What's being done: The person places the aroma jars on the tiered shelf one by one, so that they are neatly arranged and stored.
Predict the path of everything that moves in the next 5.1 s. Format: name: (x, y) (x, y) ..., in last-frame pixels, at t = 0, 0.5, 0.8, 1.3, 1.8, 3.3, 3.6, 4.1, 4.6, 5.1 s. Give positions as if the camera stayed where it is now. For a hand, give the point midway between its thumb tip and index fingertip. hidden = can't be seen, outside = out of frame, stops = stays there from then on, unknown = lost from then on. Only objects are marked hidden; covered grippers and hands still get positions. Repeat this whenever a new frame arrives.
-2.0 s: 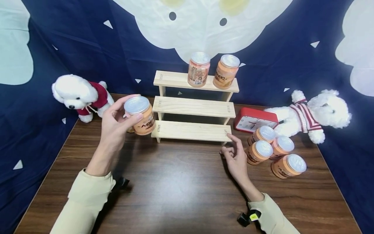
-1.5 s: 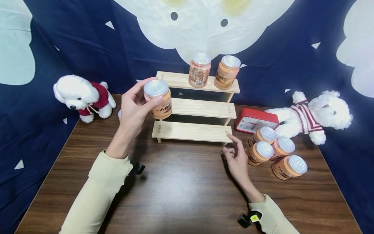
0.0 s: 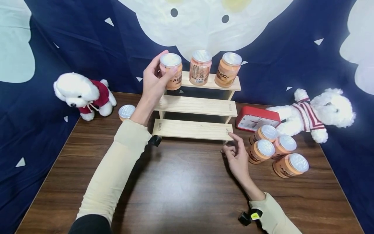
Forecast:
orange aroma jar with silver lid: (171, 72) (173, 66) stops
left hand: (166, 58) (165, 58) (164, 58) (167, 64) (167, 63) (148, 101) (141, 100) (127, 106) (125, 112) (126, 114)

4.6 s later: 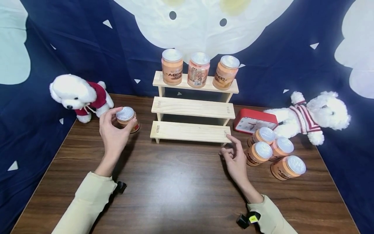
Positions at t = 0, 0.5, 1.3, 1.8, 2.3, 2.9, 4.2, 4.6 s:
orange aroma jar with fruit label: (128, 120) (128, 120) (127, 118) (128, 111) (136, 104) (156, 101) (168, 97) (168, 96)
left hand: (122, 114) (123, 116) (122, 114) (121, 107) (129, 99) (150, 95) (162, 93) (162, 93)

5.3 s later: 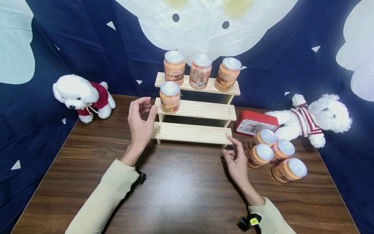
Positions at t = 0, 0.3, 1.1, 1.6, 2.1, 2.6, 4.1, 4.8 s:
left hand: (148, 102) (141, 111) (152, 125) stops
right hand: (221, 144) (221, 144) (221, 144) (222, 145) (221, 145) (221, 147) (257, 154) (287, 155)

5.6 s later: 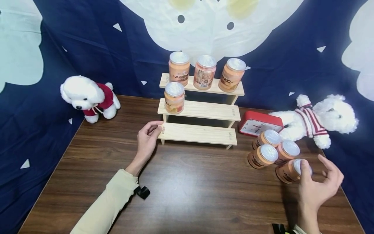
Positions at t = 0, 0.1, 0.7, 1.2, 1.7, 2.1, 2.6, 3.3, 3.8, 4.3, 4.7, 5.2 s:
orange aroma jar with silver lid: (293, 171) (293, 171) (293, 171) (293, 171) (299, 173) (305, 174) (311, 170) (280, 150) (244, 135) (224, 122) (213, 114) (207, 110)
right hand: (310, 158) (307, 159) (291, 163) (292, 164) (300, 166) (308, 167) (315, 162) (278, 140) (241, 126) (218, 114) (207, 107) (199, 101)

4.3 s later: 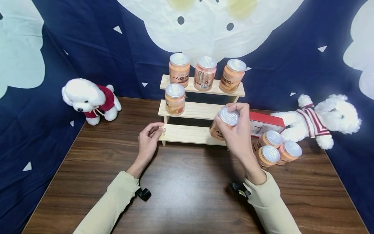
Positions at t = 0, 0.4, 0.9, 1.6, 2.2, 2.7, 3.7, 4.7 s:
orange aroma jar with silver lid: (224, 124) (214, 116) (207, 111) (205, 105) (203, 103) stops
right hand: (218, 115) (207, 108) (200, 102) (198, 100) (201, 101) (200, 101) (217, 98) (253, 122)

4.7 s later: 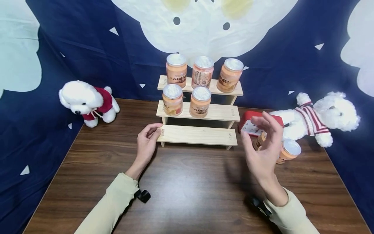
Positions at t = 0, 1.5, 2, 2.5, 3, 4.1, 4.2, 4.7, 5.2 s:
pinkish-orange aroma jar with silver lid: (289, 151) (289, 151) (288, 152) (287, 152) (288, 152) (300, 151) (302, 151) (303, 145) (284, 139)
right hand: (251, 121) (290, 145) (287, 147) (285, 149) (285, 148) (303, 147) (305, 147) (305, 140) (286, 134)

